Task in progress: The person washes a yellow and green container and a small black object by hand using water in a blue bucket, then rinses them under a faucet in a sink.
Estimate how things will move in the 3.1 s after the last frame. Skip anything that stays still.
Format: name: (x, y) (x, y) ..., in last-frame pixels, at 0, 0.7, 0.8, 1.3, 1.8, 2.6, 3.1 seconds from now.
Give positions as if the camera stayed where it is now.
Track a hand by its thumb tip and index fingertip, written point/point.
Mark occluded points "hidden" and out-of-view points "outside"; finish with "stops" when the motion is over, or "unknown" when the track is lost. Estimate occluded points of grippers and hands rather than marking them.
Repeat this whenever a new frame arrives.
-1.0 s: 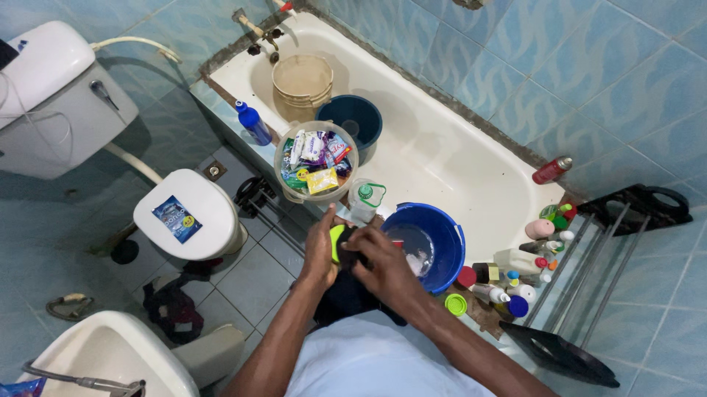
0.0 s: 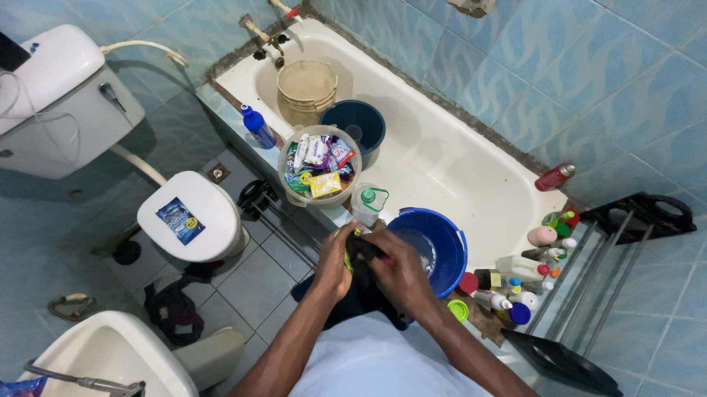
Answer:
lime green container lid with strap: (349, 249) (348, 248) (347, 244) (344, 241) (339, 239) (323, 227) (332, 244)
small black cloth: (362, 250) (367, 248) (361, 252) (356, 257) (366, 262) (353, 265) (366, 301)
left hand: (351, 221)/(359, 223) (346, 216)/(363, 226) (341, 214)/(360, 225) (339, 215)/(357, 228) (328, 207)/(351, 222) (314, 211)/(328, 209) (323, 223)/(338, 224)
right hand: (368, 261)/(359, 235) (371, 258)/(364, 233) (364, 265)/(357, 241) (359, 268)/(353, 245) (368, 271)/(357, 254) (347, 270)/(346, 257) (359, 293)/(361, 287)

